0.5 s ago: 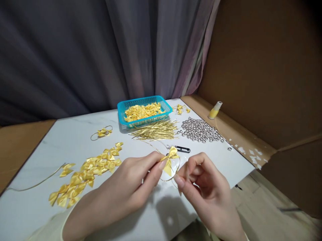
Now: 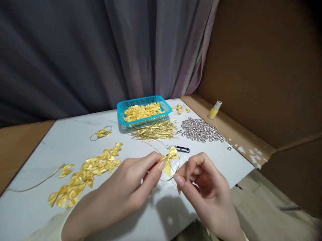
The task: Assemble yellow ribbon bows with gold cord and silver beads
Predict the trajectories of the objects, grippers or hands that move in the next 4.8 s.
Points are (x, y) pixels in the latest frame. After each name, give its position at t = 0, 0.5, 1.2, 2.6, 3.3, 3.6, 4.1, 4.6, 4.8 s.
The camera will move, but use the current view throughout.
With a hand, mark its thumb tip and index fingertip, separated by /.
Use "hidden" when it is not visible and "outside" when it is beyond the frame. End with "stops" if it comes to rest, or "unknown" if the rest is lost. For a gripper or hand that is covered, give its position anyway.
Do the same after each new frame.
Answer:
needle with yellow thread: (173, 171) (190, 170) (174, 168) (171, 167) (167, 167) (168, 169) (167, 174) stops
left hand: (162, 165)/(159, 181) (163, 167)/(157, 182) (161, 166)/(155, 182) (162, 163)/(162, 176) (159, 164)/(162, 176) (157, 168)/(163, 178) (157, 169)/(161, 182) (154, 170)/(162, 176) (152, 168)/(161, 172)
right hand: (179, 175)/(189, 180) (198, 181)/(217, 184) (183, 173)/(194, 170) (179, 175)/(197, 182) (174, 178)/(193, 185) (175, 180)/(196, 188) (175, 182)/(196, 197) (172, 185)/(195, 207) (172, 185)/(192, 207)

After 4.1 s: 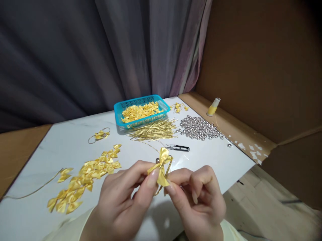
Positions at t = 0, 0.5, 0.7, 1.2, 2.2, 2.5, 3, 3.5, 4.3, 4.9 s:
left hand: (153, 173)/(158, 186) (150, 174)/(158, 180) (148, 172)/(157, 176) (149, 170)/(156, 181) (153, 173)/(156, 181) (151, 172)/(158, 181) (151, 171)/(156, 181) (153, 170)/(159, 183) (159, 174)/(159, 184) (154, 172)/(158, 186)
right hand: (173, 185)/(194, 200) (169, 189)/(193, 211) (170, 188)/(190, 211) (169, 189)/(193, 207) (170, 187)/(191, 209) (170, 188)/(192, 210) (170, 192)/(193, 203) (173, 190)/(195, 206) (175, 189)/(199, 213) (174, 191)/(199, 213)

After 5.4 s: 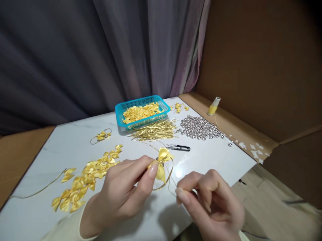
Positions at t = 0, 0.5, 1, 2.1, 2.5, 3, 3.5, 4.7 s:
yellow bow with gold cord loop and bead: (162, 164) (168, 171) (170, 177) (171, 181) (171, 179) (167, 171) (166, 171) (167, 177)
needle with yellow thread: (172, 180) (177, 171) (176, 171) (171, 171) (169, 171) (165, 157) (162, 156) (161, 162)
left hand: (153, 167)/(155, 179) (160, 176)/(157, 192) (160, 183)/(153, 203) (158, 180)/(153, 199) (157, 178)/(160, 195) (156, 175)/(153, 193) (152, 175)/(150, 193) (155, 176)/(145, 196)
right hand: (183, 193)/(210, 212) (190, 176)/(183, 169) (210, 170)/(185, 183) (198, 152)/(196, 176) (187, 157)/(197, 177) (198, 153)/(169, 130) (172, 148)/(166, 148) (154, 155)/(164, 156)

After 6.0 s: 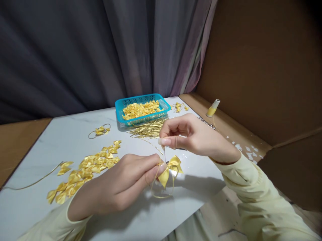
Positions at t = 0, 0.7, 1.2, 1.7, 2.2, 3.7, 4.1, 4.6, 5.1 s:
yellow bow with gold cord loop and bead: (170, 170) (170, 173) (170, 173) (169, 172) (168, 170) (168, 171) (169, 170) (168, 169) (167, 163)
left hand: (159, 166)/(146, 184) (161, 167)/(148, 191) (161, 170)/(146, 189) (161, 167)/(145, 185) (160, 166)/(145, 185) (164, 166)/(145, 186) (162, 166)/(146, 184) (164, 164)/(152, 187) (167, 172)/(165, 176)
right hand: (156, 148)/(169, 149) (157, 151)/(168, 151) (159, 153)/(168, 152) (161, 148)/(169, 150) (161, 151)/(171, 152) (162, 149)/(169, 150) (161, 150)/(168, 151) (160, 146)/(170, 148) (168, 141)/(176, 149)

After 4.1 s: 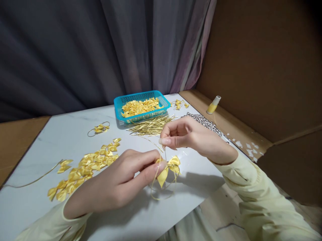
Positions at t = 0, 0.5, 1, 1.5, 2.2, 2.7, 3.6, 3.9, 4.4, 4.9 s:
yellow bow with gold cord loop and bead: (168, 169) (167, 167) (166, 161) (166, 166) (166, 164) (163, 162) (163, 146) (163, 148) (156, 139) (149, 135)
needle with yellow thread: (166, 153) (166, 151) (168, 148) (167, 154) (166, 155) (165, 158) (165, 162) (162, 162) (163, 171) (170, 190)
left hand: (161, 164)/(145, 183) (163, 162)/(150, 186) (166, 171)/(164, 174) (161, 174)/(166, 172) (164, 174)/(163, 171) (158, 165)/(164, 171) (155, 150)/(160, 155) (157, 151)/(161, 155) (148, 140)/(152, 147) (144, 137)/(148, 146)
right hand: (160, 149)/(167, 149) (158, 144)/(169, 146) (167, 139)/(175, 147) (173, 150)/(177, 159) (176, 150)/(174, 163) (173, 153)/(166, 161) (163, 156)/(160, 161) (164, 159)/(164, 167) (166, 177)/(164, 185) (175, 194)/(178, 205)

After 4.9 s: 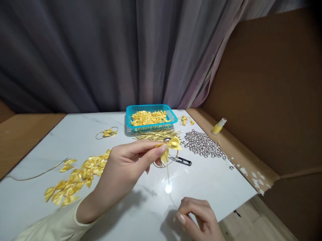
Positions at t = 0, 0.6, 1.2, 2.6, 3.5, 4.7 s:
yellow bow with gold cord loop and bead: (169, 147) (168, 146) (168, 145) (175, 165) (175, 166) (176, 167)
needle with yellow thread: (176, 209) (186, 203) (191, 202) hidden hidden hidden
left hand: (164, 149)/(167, 158) (163, 149)/(165, 159) (163, 150)/(167, 157) (170, 161)/(167, 175) (169, 160)/(166, 176) (167, 161)/(164, 174)
right hand: (180, 214)/(183, 228) (189, 209)/(194, 223) (192, 207)/(199, 222) (184, 163)/(182, 168) (185, 162)/(188, 163) (181, 160)/(185, 160)

